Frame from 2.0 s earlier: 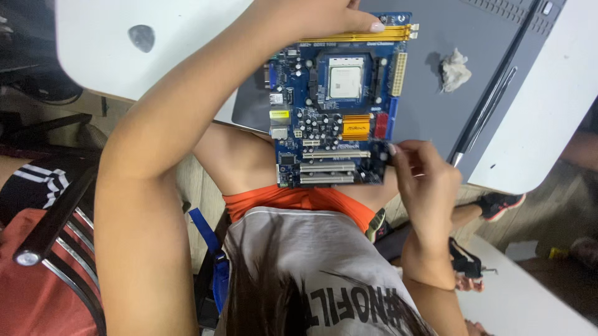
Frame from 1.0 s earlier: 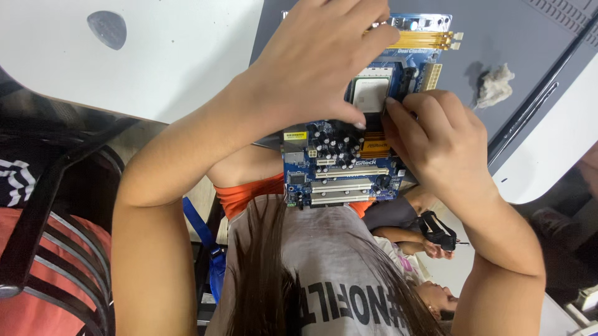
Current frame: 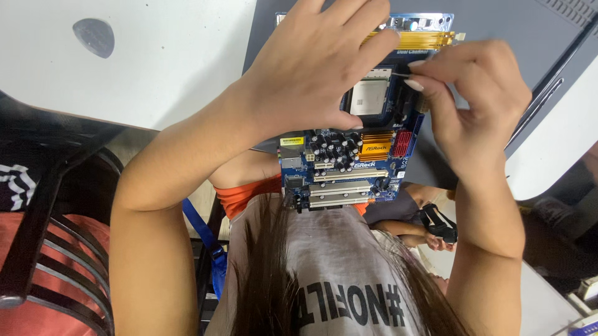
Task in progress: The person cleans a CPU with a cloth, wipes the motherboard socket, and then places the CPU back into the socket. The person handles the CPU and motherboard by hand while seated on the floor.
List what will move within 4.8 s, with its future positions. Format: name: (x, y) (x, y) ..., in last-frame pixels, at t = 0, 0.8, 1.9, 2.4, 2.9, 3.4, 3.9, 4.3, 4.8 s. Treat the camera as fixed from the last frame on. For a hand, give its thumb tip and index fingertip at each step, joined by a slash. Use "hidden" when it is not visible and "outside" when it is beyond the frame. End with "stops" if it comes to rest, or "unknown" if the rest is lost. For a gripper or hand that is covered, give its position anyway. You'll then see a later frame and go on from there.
left hand: (362, 120)/(375, 39) (366, 110)/(377, 43) (367, 110)/(364, 76) (372, 112)/(366, 79) (365, 112)/(375, 68) (370, 114)/(367, 71) (373, 112)/(365, 72) (371, 103)/(363, 81) (366, 105)/(365, 86)
right hand: (419, 65)/(418, 69) (411, 86)/(412, 86) (414, 105)/(415, 98) (418, 98)/(417, 92) (419, 65)/(416, 68) (430, 87)/(418, 85) (425, 74)/(420, 77) stops

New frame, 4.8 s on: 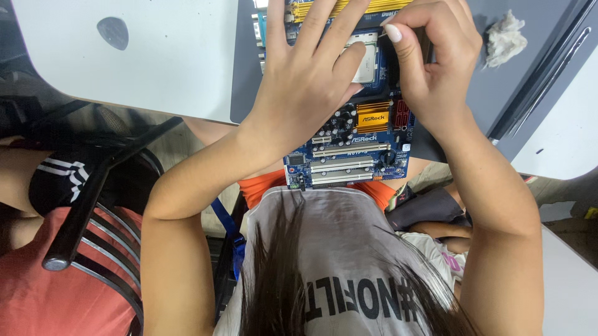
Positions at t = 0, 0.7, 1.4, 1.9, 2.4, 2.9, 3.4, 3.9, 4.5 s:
square CPU chip: (363, 64) (363, 64) (359, 64) (359, 62) (359, 63) (360, 60) (367, 84) (396, 95) (326, 99)
left hand: (358, 76)/(346, 51) (368, 65)/(341, 72) (354, 67)/(329, 78) (358, 69)/(334, 70) (350, 88)/(367, 56) (355, 91)/(378, 66) (360, 85)/(346, 82) (375, 144)/(396, 69) (326, 134)/(311, 78)
right hand: (398, 22)/(395, 30) (379, 84)/(387, 72) (375, 76)/(389, 86) (371, 80)/(383, 70) (381, 75)/(383, 74) (385, 78)/(386, 69) (382, 84)/(388, 79) (428, 96)/(423, 85) (408, 144)/(400, 130)

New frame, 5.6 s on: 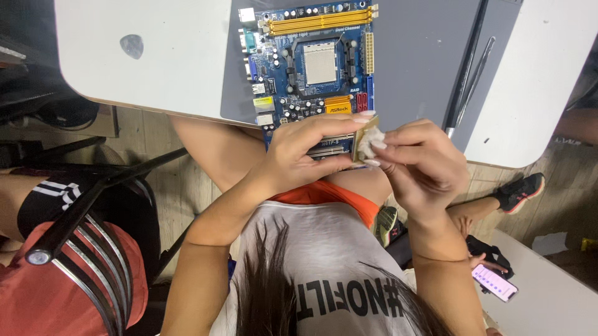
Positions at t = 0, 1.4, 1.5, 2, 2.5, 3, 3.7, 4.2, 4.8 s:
square CPU chip: (364, 140) (379, 139) (378, 147) (363, 153) (373, 150) (373, 144) (365, 142) (377, 160) (384, 159)
crumpled white cloth: (372, 145) (411, 133) (395, 132) (382, 137) (398, 141) (380, 157) (370, 158) (380, 161) (397, 149)
left hand: (356, 161)/(359, 126) (371, 161)/(373, 130) (375, 161)/(377, 133) (367, 171)/(368, 140) (371, 171)/(377, 132) (367, 166)/(382, 126) (362, 167)/(376, 123) (372, 178)/(386, 142) (377, 179)/(388, 135)
right hand: (378, 156)/(380, 150) (415, 133)/(421, 131) (396, 136)/(399, 132) (374, 137)/(386, 133) (396, 141)/(404, 139) (373, 155)/(380, 163) (364, 163)/(373, 162) (386, 169)/(386, 170) (401, 150)/(403, 156)

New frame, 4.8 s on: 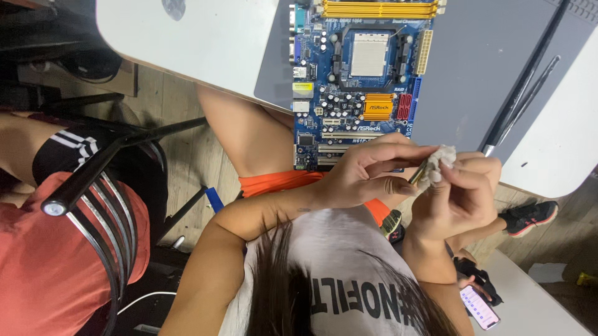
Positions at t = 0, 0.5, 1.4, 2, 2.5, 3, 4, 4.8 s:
square CPU chip: (421, 172) (403, 157) (400, 151) (244, 111) (282, 113) (292, 113) stops
crumpled white cloth: (439, 164) (405, 181) (440, 164) (384, 118) (299, 88) (306, 97) (296, 91) (292, 92)
left hand: (410, 191)/(431, 148) (394, 178)/(419, 136) (397, 175)/(406, 130) (246, 122)/(236, 86) (294, 122)/(269, 96) (304, 119)/(279, 97) (302, 111)/(278, 106) (304, 112)/(279, 109)
right hand: (442, 166)/(441, 172) (400, 175)/(408, 184) (441, 169)/(443, 167) (378, 121)/(399, 102) (303, 89)/(300, 91) (313, 90)/(309, 98) (304, 86)/(301, 93) (301, 90)/(296, 99)

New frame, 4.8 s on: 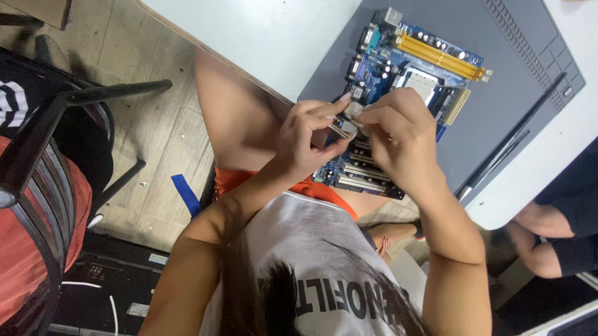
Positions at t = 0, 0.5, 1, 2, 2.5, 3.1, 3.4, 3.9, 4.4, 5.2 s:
square CPU chip: (338, 130) (338, 131) (339, 130) (339, 132) (336, 153) (337, 91) stops
crumpled white cloth: (354, 112) (353, 113) (362, 106) (355, 139) (436, 191) (451, 126) (429, 95) (440, 80) (420, 85) (425, 99)
left hand: (349, 131)/(332, 125) (349, 133)/(330, 125) (350, 131)/(332, 125) (351, 136)/(333, 126) (355, 164)/(339, 140) (348, 105)/(334, 70) (352, 100)/(337, 64) (354, 101)/(341, 69) (356, 102)/(343, 66) (358, 98)/(337, 66)
right hand: (363, 112)/(359, 121) (362, 115)/(360, 122) (370, 107)/(368, 108) (359, 127)/(356, 132) (442, 194)/(439, 185) (450, 135)/(466, 113) (435, 99)/(435, 95) (442, 85)/(438, 83) (436, 91)/(424, 90) (434, 104)/(421, 108)

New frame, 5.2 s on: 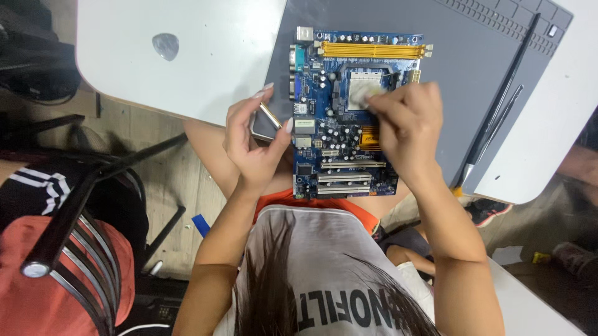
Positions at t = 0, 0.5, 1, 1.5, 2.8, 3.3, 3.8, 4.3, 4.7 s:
blue ASRock motherboard: (353, 116) (353, 116) (353, 116) (355, 119) (426, 185) (411, 203) (406, 217) (399, 169) (369, 114)
square CPU chip: (270, 116) (272, 116) (261, 119) (281, 148) (274, 323) outside (269, 304) (280, 272) (312, 141)
crumpled white cloth: (370, 95) (363, 82) (396, 95) (421, 116) (513, 279) (519, 297) (512, 301) (505, 225) (457, 105)
left hand: (290, 118)/(259, 97) (292, 118)/(262, 97) (277, 124)/(256, 102) (288, 141)/(290, 128) (287, 331)/(294, 313) outside/(279, 325) outside/(277, 334) (294, 268)/(307, 260) (307, 126)/(317, 117)
right hand: (381, 98)/(369, 105) (370, 91)/(359, 94) (404, 102)/(403, 100) (424, 124)/(432, 115) (499, 278)/(515, 267) (537, 301)/(519, 281) (519, 311)/(526, 300) (490, 230)/(520, 229) (464, 115)/(469, 104)

